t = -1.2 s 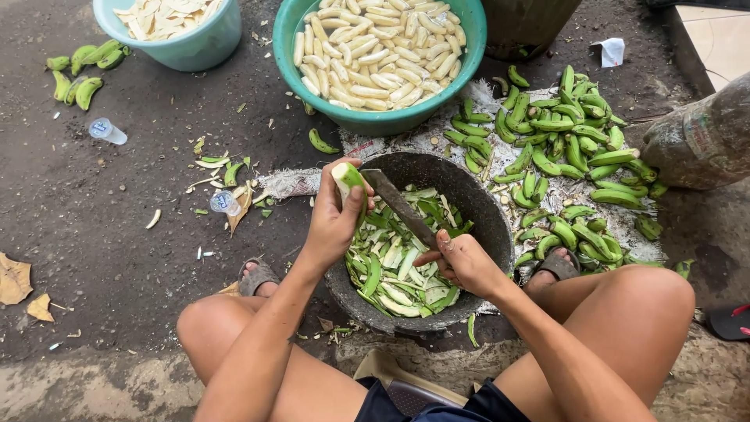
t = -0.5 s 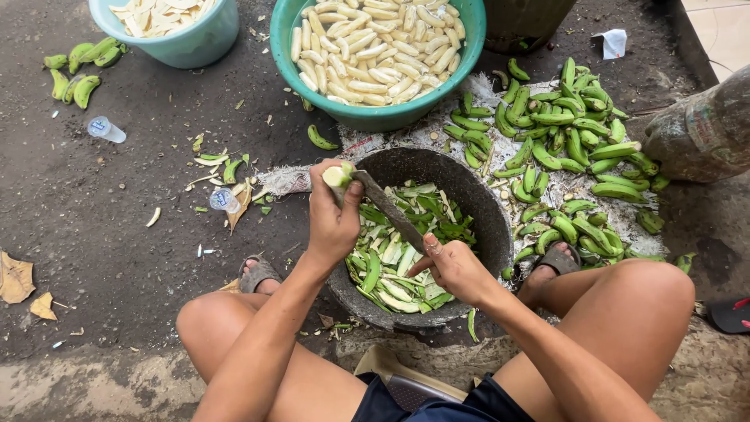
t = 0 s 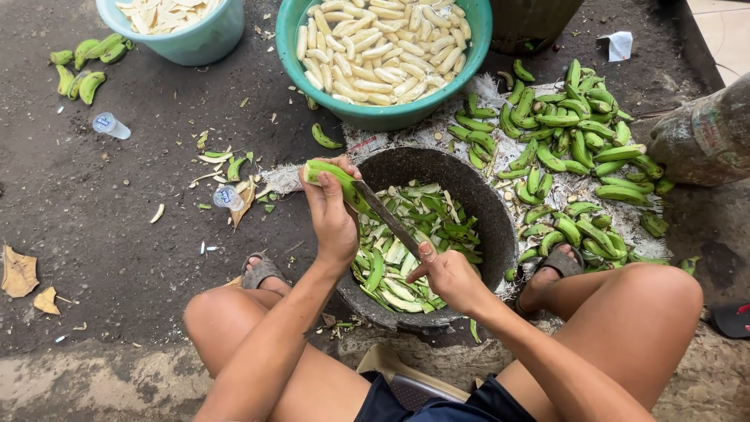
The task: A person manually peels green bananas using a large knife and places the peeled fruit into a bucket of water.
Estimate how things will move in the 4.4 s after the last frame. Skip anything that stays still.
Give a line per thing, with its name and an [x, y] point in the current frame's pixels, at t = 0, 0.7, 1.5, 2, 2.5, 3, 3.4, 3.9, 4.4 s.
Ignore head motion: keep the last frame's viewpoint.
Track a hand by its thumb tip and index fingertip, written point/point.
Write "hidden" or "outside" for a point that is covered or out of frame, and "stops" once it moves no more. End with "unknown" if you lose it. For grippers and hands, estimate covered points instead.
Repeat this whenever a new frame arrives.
large knife: [390, 220] [391, 216] [429, 167] [434, 162] [474, 153] [412, 213] [401, 211] [391, 205] [391, 204]
banana: [335, 184] [336, 179] [394, 204] [400, 203] [377, 199] [370, 192] stops
left hand: [320, 172]/[330, 165] [314, 166]/[326, 160] [378, 182]/[398, 176] [386, 186]/[403, 174] [361, 168]/[391, 164] [356, 174]/[366, 158] [361, 178]/[366, 165] [362, 181]/[368, 167] [370, 177]/[368, 157]
right hand: [422, 245]/[421, 299] [424, 237]/[417, 290] [407, 240]/[410, 227] [405, 239]/[415, 233] [449, 234]/[458, 227] [440, 231]/[451, 276] [430, 237]/[445, 282] [422, 240]/[413, 278] [419, 239]/[404, 280]

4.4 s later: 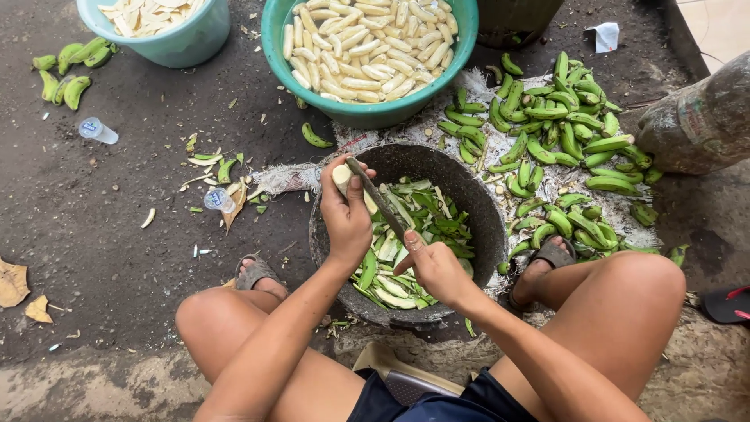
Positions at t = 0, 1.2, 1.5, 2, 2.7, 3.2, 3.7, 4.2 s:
large knife: [380, 203] [408, 174] [381, 222] [389, 212] [411, 168] [360, 257] [387, 194] [436, 160]
banana: [356, 190] [350, 196] [368, 193] [366, 212] [366, 217] [360, 206] [362, 214] [385, 200]
left hand: [355, 177]/[353, 157] [331, 164]/[360, 164] [352, 169]/[375, 168] [352, 179]/[381, 178] [360, 180]/[382, 185] [346, 173]/[366, 179] [351, 184]/[370, 187] [366, 194]/[379, 190]
right hand: [408, 237]/[395, 278] [439, 206]/[431, 244] [412, 241]/[450, 246] [418, 231]/[452, 243] [432, 199]/[469, 222] [394, 272]/[428, 266] [413, 220]/[441, 244] [462, 186]/[437, 229]

